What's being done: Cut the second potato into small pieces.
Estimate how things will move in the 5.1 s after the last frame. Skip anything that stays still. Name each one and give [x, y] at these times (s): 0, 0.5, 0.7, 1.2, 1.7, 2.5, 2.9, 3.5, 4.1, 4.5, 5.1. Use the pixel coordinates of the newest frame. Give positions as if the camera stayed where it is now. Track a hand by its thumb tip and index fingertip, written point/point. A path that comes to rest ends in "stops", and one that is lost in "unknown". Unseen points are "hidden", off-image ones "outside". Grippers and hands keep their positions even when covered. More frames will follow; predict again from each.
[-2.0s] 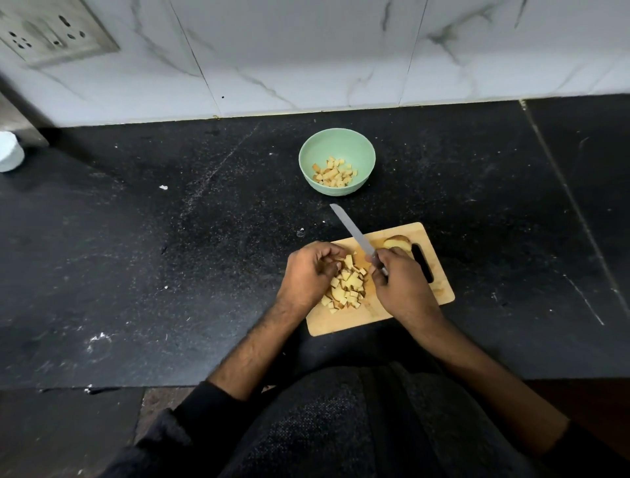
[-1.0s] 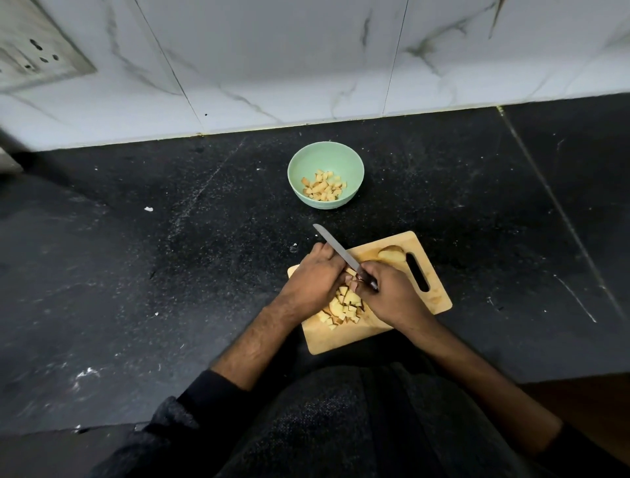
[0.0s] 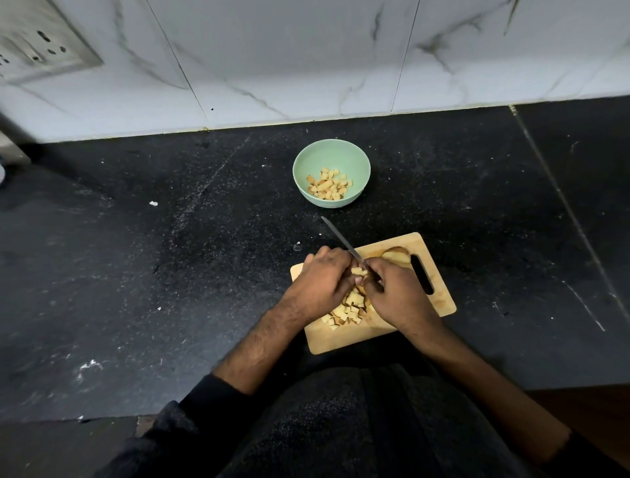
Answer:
kitchen knife: [352, 252] [348, 259] [346, 259] [359, 256] [358, 256] [351, 256] [352, 263] [350, 268] [349, 262] [345, 262] [364, 258]
left hand: [360, 275]/[355, 266] [351, 281]/[346, 277] [348, 282]/[343, 277] [346, 293]/[343, 281] [322, 275]/[333, 270] [351, 279]/[347, 275] [347, 284]/[342, 280] [333, 308]/[323, 299] [339, 278]/[342, 275] [342, 267]/[349, 268] [347, 272]/[350, 270]
right hand: [362, 275]/[360, 262] [359, 276]/[352, 269] [357, 274]/[354, 272] [368, 275]/[360, 263] [372, 281]/[363, 273] [349, 272]/[350, 264] [355, 275]/[359, 278] [355, 283]/[353, 279] [343, 278]/[347, 267] [346, 288]/[354, 290] [351, 280]/[356, 271]

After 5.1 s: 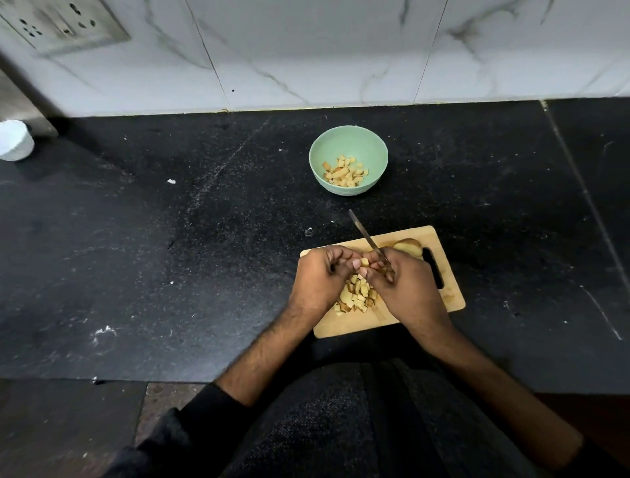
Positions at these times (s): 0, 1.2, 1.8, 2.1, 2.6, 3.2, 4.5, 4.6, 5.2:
kitchen knife: [375, 246] [376, 249] [390, 251] [427, 251] [441, 269] [420, 268] [405, 277] stops
large potato chunk with skin: [408, 247] [408, 247] [408, 247] [408, 246] [408, 255] [390, 255] [383, 260] stops
diced potato pieces: [357, 289] [371, 298] stops
left hand: [357, 260]/[360, 258] [333, 256]/[344, 254] [350, 246]/[356, 247] [398, 253]/[401, 236] [408, 262]/[407, 251] [380, 269]/[400, 248] [386, 260]/[381, 259] [385, 260]/[380, 259] [381, 259]/[380, 262]
right hand: [360, 267]/[366, 260] [387, 276]/[379, 255] [401, 273]/[385, 261] [423, 259]/[420, 260] [451, 265]/[419, 288] [422, 282]/[416, 273] [410, 293]/[415, 302] [415, 296]/[415, 299] [411, 299]/[406, 293]

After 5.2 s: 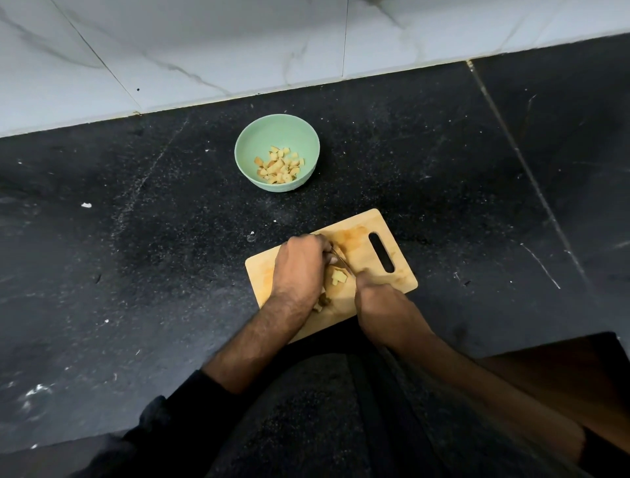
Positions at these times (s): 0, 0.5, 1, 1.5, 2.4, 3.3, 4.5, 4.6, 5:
kitchen knife: [351, 270] [366, 295] [362, 285] [349, 279] [360, 294] [365, 272] [357, 268] stops
left hand: [329, 254]/[328, 257] [328, 254]/[336, 241] [333, 262]/[330, 250] [321, 248]/[322, 255] [323, 248]/[320, 253] [341, 262]/[326, 248] [331, 254]/[329, 240] [337, 256]/[330, 248] [336, 255]/[326, 246]
right hand: [363, 291]/[358, 285] [379, 324]/[380, 322] [368, 308]/[374, 314] [358, 300]/[359, 304] [374, 324]/[374, 317] [368, 293]/[373, 302] [360, 290]/[365, 294] stops

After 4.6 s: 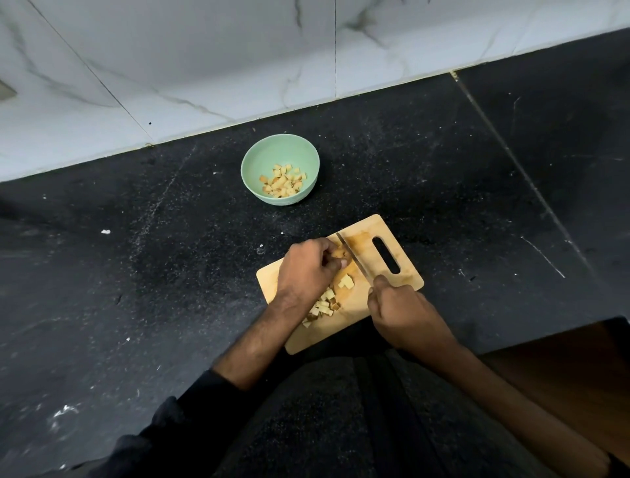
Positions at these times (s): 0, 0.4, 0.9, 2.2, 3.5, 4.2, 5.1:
left hand: [343, 260]/[337, 253] [342, 259]/[332, 252] [340, 264]/[325, 253] [349, 259]/[347, 234] [342, 257]/[344, 245] [345, 256]/[337, 237] [362, 260]/[335, 238]
right hand: [369, 290]/[375, 296] [367, 287]/[373, 295] [370, 281]/[375, 282] [377, 285]/[379, 282] [376, 287]/[376, 285] [386, 291]/[379, 279] [372, 276]/[377, 282]

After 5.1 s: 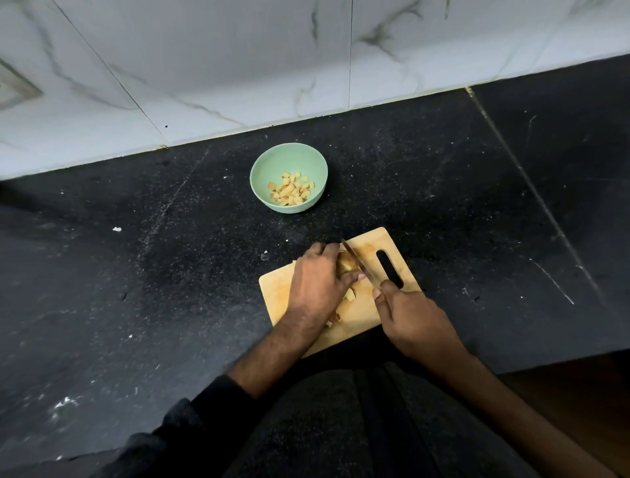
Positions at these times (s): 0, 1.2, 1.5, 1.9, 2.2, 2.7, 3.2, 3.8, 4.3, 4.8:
left hand: [364, 272]/[339, 248] [351, 266]/[345, 262] [350, 264]/[343, 253] [356, 269]/[341, 249] [350, 265]/[342, 248] [345, 269]/[346, 245] [344, 265]/[333, 233] [350, 265]/[337, 236] [348, 266]/[350, 259] [345, 265]/[351, 263]
right hand: [373, 290]/[378, 296] [378, 283]/[376, 285] [376, 283]/[377, 287] [374, 283]/[380, 288] [375, 284]/[382, 292] [375, 293]/[380, 299] [375, 292]/[382, 298] [377, 290]/[386, 297] [375, 287]/[379, 289] [374, 283]/[373, 284]

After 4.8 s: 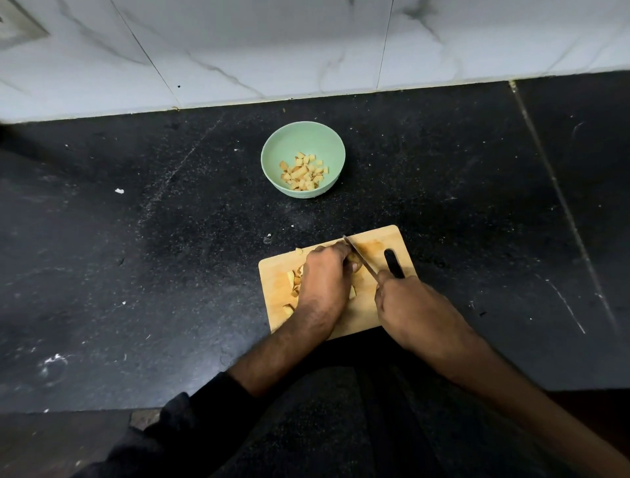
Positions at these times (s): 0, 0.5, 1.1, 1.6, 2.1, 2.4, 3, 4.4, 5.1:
kitchen knife: [369, 267] [367, 275] [371, 279] [380, 295] [390, 284] [366, 276] [378, 270] [376, 273] [370, 276]
left hand: [350, 262]/[356, 260] [347, 260]/[352, 249] [353, 263]/[352, 247] [354, 266]/[349, 247] [362, 268]/[346, 242] [357, 264]/[345, 246] [353, 273]/[348, 234] [356, 269]/[340, 250] [352, 266]/[337, 253]
right hand: [378, 286]/[376, 286] [379, 295]/[376, 298] [383, 305]/[381, 301] [391, 326]/[394, 321] [394, 312]/[401, 318] [373, 295]/[375, 296] [384, 290]/[387, 293] [379, 296]/[382, 295] [380, 292]/[377, 288]

